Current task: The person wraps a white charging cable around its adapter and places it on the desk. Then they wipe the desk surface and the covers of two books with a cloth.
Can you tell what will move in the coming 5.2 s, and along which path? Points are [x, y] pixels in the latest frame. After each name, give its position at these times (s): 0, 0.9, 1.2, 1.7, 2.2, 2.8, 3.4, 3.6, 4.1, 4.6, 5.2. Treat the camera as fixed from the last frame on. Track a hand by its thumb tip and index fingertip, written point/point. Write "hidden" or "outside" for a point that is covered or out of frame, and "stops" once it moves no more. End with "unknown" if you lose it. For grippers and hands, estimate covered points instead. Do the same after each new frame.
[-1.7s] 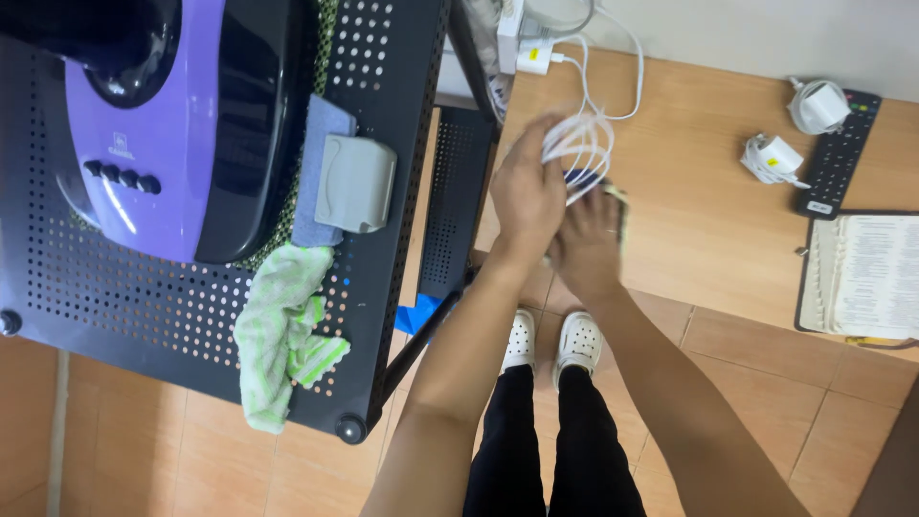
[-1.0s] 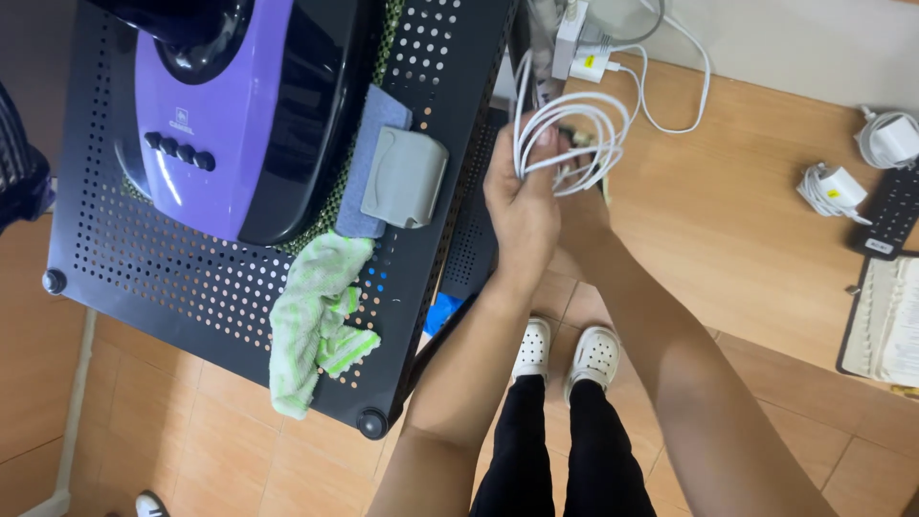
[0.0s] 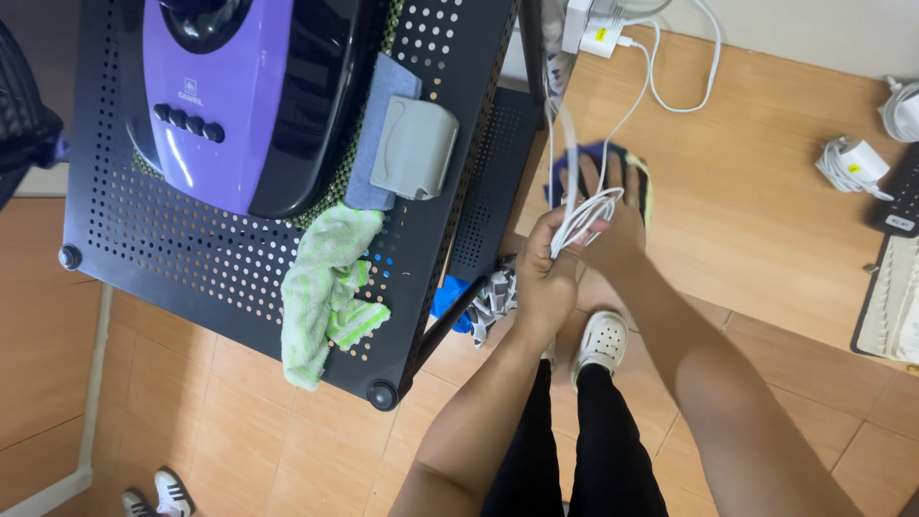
coiled white cable: [586, 218] [679, 234] [664, 267] [619, 424] [694, 448] outside outside stops
long white charging cable: [603, 151] [611, 155] [615, 199] [615, 199] [615, 199] [615, 199] [615, 199] [615, 199] [615, 199] [615, 199] [627, 204]
dark blue and black cloth: [600, 184] [808, 252] [800, 256] [830, 308] [830, 308] [830, 308] [748, 269] [830, 273] [864, 288] [864, 288] [843, 271]
black remote with white label: [902, 198] [902, 198] [902, 198] [902, 198] [902, 198] [902, 198] [902, 198] [902, 198] outside [797, 210] [735, 153]
left hand: [584, 231]/[586, 210] [651, 225]/[658, 167] [599, 239]/[624, 196] [573, 336]/[578, 322] [614, 346]/[613, 318] [743, 324]/[725, 279] [684, 291]/[672, 266] [677, 294]/[669, 272] [660, 288]/[652, 274] [746, 280]/[739, 250] [657, 289]/[632, 235]
right hand: [570, 218]/[576, 171] [746, 254]/[791, 228] [742, 254]/[792, 225] [678, 276]/[695, 253] [644, 367]/[637, 294] [857, 241]/[857, 227] [692, 283]/[708, 242] [762, 273]/[795, 240] outside [756, 269]/[833, 240] [777, 257]/[841, 238]

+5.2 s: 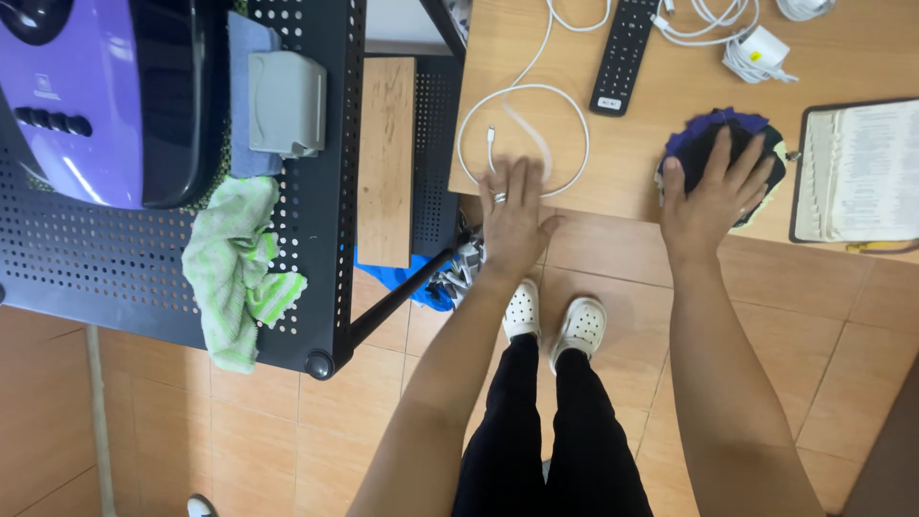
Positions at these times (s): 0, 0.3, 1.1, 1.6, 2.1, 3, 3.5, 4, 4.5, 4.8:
long white charging cable: [523, 138] [475, 147] [474, 145] [491, 137] stops
dark blue and black cloth: [722, 161] [627, 182] [687, 183] [722, 239] [873, 343] [894, 339] [889, 340] [890, 341] [890, 342] [899, 343]
small metal zipper pull: [793, 155] [793, 155] [793, 155] [793, 155] [809, 184] [843, 243] [853, 245] [896, 269] hidden hidden
left hand: [555, 212]/[516, 162] [532, 186]/[529, 177] [515, 193]/[489, 166] [599, 245]/[583, 211] [794, 185]/[821, 152] [862, 251]/[873, 229] [892, 270]/[905, 240] outside outside/[917, 280] [899, 287]/[904, 275]
right hand: [663, 161]/[716, 130] [597, 211]/[611, 175] [627, 222]/[661, 171] [729, 272]/[707, 241] [880, 345]/[894, 323] [904, 339]/[906, 319] [900, 340]/[901, 322] [898, 341]/[900, 319] [899, 341]/[900, 320] [908, 341]/[912, 317]

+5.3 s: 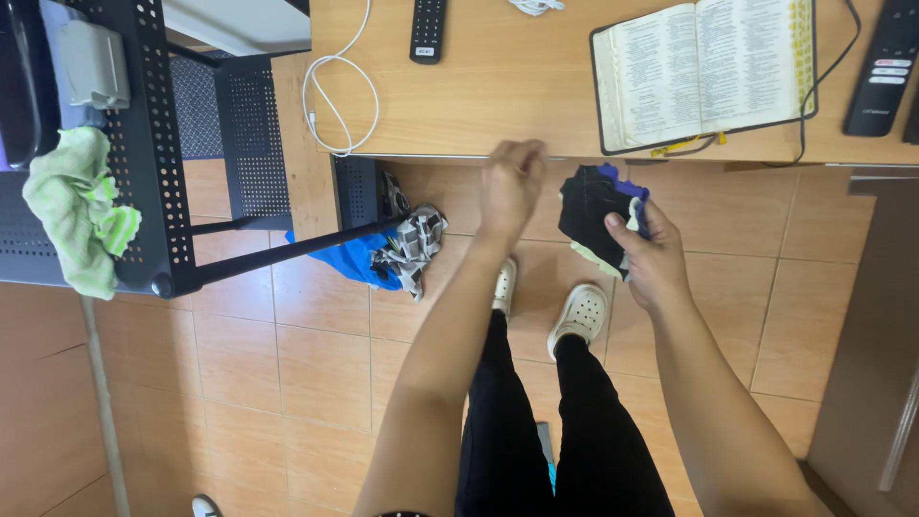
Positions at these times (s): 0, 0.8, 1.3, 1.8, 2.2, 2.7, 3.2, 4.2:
dark blue and black cloth: [602, 215] [591, 231] [642, 235] [720, 79] [725, 60] [763, 55] outside [758, 13]
open bible: [704, 73] [704, 73] [687, 96] [667, 93] [662, 114] [592, 144] [576, 154] [531, 170]
small metal zipper pull: hidden [453, 68] [475, 43] stops
left hand: [538, 153]/[542, 143] [447, 71]/[450, 46] [613, 177]/[653, 116] [579, 165]/[610, 139] [575, 174]/[599, 150] [544, 173]/[537, 166] [515, 183]/[522, 173] [476, 204]/[478, 189]
right hand: [609, 217]/[610, 194] [594, 233]/[605, 212] [650, 237]/[666, 215] [676, 125]/[705, 70] [650, 118]/[678, 54] [708, 103]/[729, 51] [647, 42]/outside [699, 68]/[704, 31]

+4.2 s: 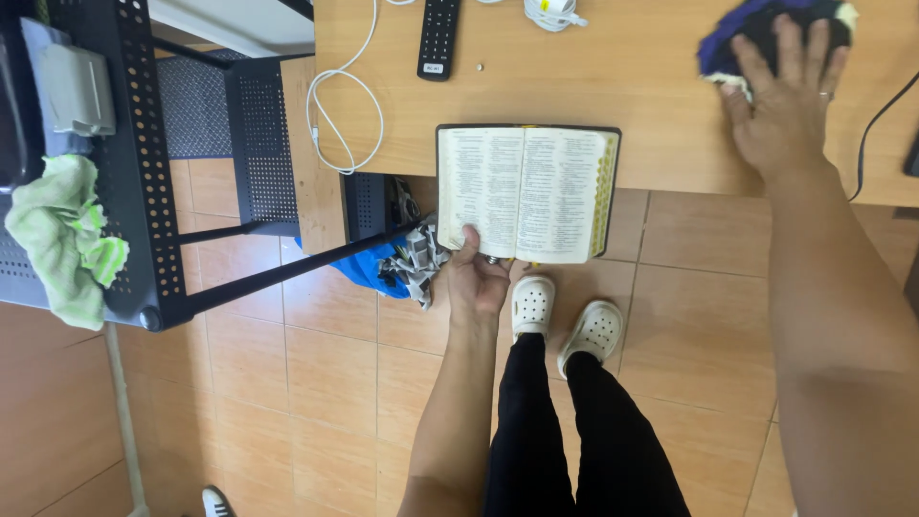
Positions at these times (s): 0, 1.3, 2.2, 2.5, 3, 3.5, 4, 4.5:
dark blue and black cloth: [775, 40] [751, 142] outside outside [784, 152] [648, 140] [662, 132] [669, 130]
black remote with white buttons: [912, 155] [912, 155] outside outside [707, 72] [457, 33] [461, 7] outside
open bible: [526, 194] [667, 53] stops
left hand: [466, 227]/[471, 209] [621, 129]/[564, 128] outside outside [618, 134]/[568, 104] [476, 94]/[436, 54] [467, 71]/[429, 29] [470, 53]/[440, 6]
right hand: [708, 96]/[716, 55] [740, 188]/[734, 135] outside outside [801, 175]/[799, 142] [663, 167]/[654, 135] [674, 158]/[671, 128] [679, 152]/[678, 124]

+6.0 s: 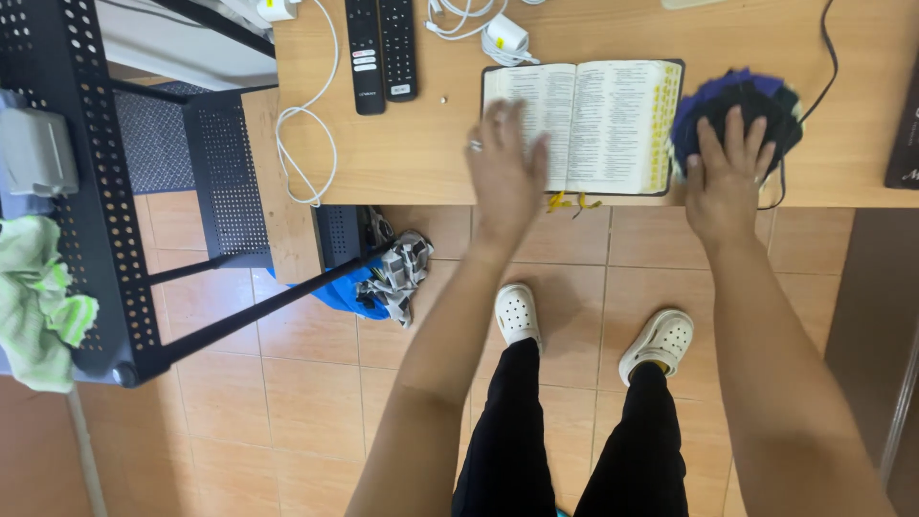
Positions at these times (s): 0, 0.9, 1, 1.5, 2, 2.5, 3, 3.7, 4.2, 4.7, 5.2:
dark blue and black cloth: [737, 124] outside [896, 135] outside outside [888, 175] outside outside [812, 300] [739, 152] [724, 150]
white power adapter with yellow sticker: outside outside outside outside outside outside outside outside [673, 221] [514, 85] [480, 10]
left hand: [544, 139]/[519, 102] [679, 154]/[668, 118] [684, 155]/[673, 119] [689, 155]/[683, 116] [686, 161]/[681, 121] [683, 169]/[676, 129] outside outside [705, 226]/[660, 192] [518, 103]/[506, 56] [469, 31]/outside
right hand: [690, 161]/[700, 124] [905, 169]/[918, 137] [849, 166]/[864, 133] outside [868, 27]/outside [850, 214]/[868, 160] outside outside [846, 302]/[841, 264] [709, 187]/[708, 149] [687, 186]/[696, 145]

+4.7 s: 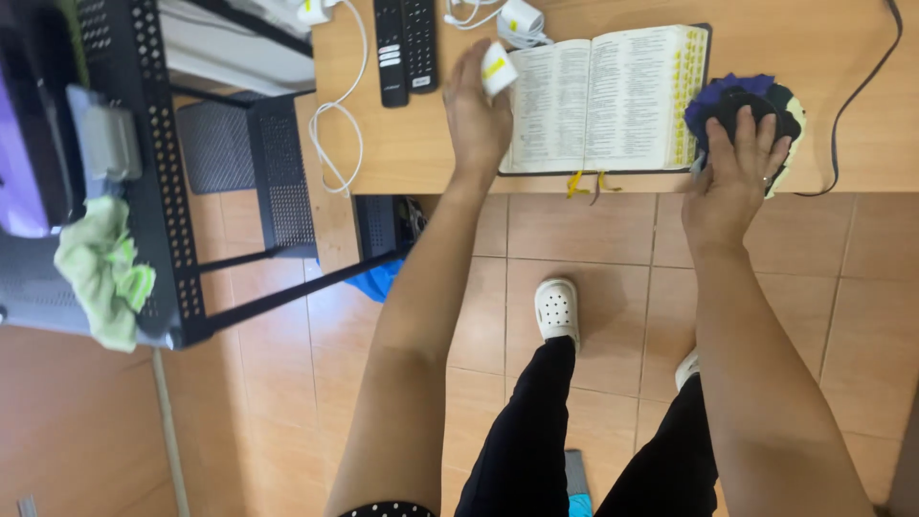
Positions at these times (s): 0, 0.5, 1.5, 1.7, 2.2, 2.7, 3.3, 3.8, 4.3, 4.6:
dark blue and black cloth: [744, 126] [728, 125] outside [902, 97] [904, 28] outside outside outside outside outside
white power adapter with yellow sticker: [497, 69] [471, 0] stops
thin black cord: [859, 89] [859, 89] [859, 89] [859, 89] [821, 107] [844, 40] stops
left hand: [503, 88]/[484, 40] [461, 22]/outside [736, 197]/[745, 152] [825, 192]/[866, 138] [801, 182]/[833, 146] outside outside outside outside outside
right hand: [713, 167]/[709, 125] [690, 167]/[697, 122] [906, 184]/[916, 123] [844, 136]/[867, 83] [857, 73]/[873, 13] outside outside outside outside outside

